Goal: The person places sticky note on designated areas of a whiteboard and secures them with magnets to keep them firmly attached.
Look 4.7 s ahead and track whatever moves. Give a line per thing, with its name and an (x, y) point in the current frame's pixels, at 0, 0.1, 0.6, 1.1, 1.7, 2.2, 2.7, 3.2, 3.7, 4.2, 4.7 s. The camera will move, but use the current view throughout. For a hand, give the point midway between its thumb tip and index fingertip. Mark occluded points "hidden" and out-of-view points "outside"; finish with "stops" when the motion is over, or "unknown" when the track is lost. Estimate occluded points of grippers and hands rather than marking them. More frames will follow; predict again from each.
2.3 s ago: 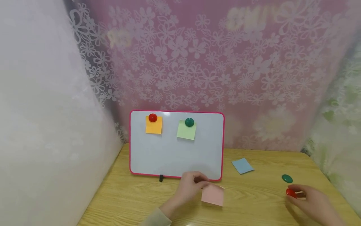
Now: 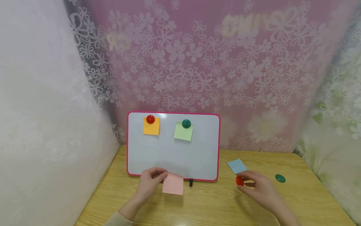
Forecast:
pink sticky note: (173, 184) (172, 183) (169, 182) (164, 181) (159, 179) (157, 179) (156, 178) (156, 175) (153, 169) (150, 165) (149, 163)
round red magnet: (240, 181) (238, 181) (225, 180) (212, 182) (202, 183) (192, 185) (187, 184) (178, 179) (174, 169) (163, 164) (157, 161)
left hand: (171, 172) (171, 172) (167, 170) (163, 169) (158, 169) (156, 168) (154, 167) (154, 165) (151, 159) (149, 155) (148, 153)
right hand: (239, 181) (237, 181) (225, 180) (213, 183) (203, 183) (193, 186) (188, 186) (180, 180) (175, 171) (164, 165) (159, 161)

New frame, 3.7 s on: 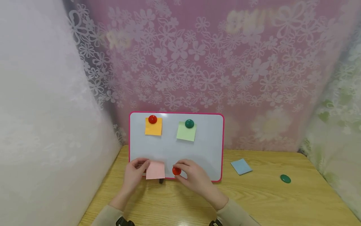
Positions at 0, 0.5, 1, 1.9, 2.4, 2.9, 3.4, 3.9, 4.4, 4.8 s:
pink sticky note: (155, 170) (152, 166) (151, 164) stops
round red magnet: (177, 170) (165, 165) (160, 162) (156, 159) (153, 159) (153, 158) stops
left hand: (154, 160) (152, 156) (150, 154) stops
right hand: (178, 172) (166, 166) (161, 162) (157, 161) (155, 160) (154, 159) stops

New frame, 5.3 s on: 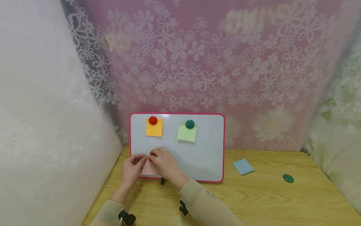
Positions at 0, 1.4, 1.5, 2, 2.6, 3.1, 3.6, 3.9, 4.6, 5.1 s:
left hand: (150, 156) (148, 158) (148, 158) (150, 163) (165, 172) (181, 182) (193, 191) (200, 193) (215, 195) (236, 207)
right hand: (154, 158) (163, 168) (165, 169) (174, 177) (186, 186) (197, 193) (206, 193) (212, 192) (235, 188) (256, 181)

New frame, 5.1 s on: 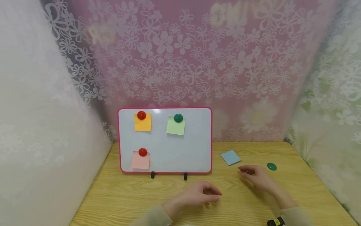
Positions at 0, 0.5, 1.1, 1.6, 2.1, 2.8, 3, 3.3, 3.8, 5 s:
left hand: (223, 195) (232, 189) (236, 174) (235, 164) (236, 161) (234, 160) (234, 158) (234, 157) (235, 156) (234, 153)
right hand: (242, 171) (266, 164) (271, 163) stops

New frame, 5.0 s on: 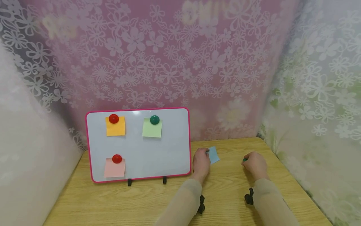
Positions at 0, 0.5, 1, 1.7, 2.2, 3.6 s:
blue sticky note: (213, 155) (214, 155) (218, 158) (220, 164) (222, 170) (217, 180)
round green magnet: (245, 159) (245, 160) (244, 160) (245, 161) (244, 161) (231, 161)
left hand: (212, 152) (213, 150) (216, 153) (218, 158) (219, 163) (216, 172)
right hand: (247, 160) (247, 160) (246, 160) (246, 159) (245, 159) (232, 159)

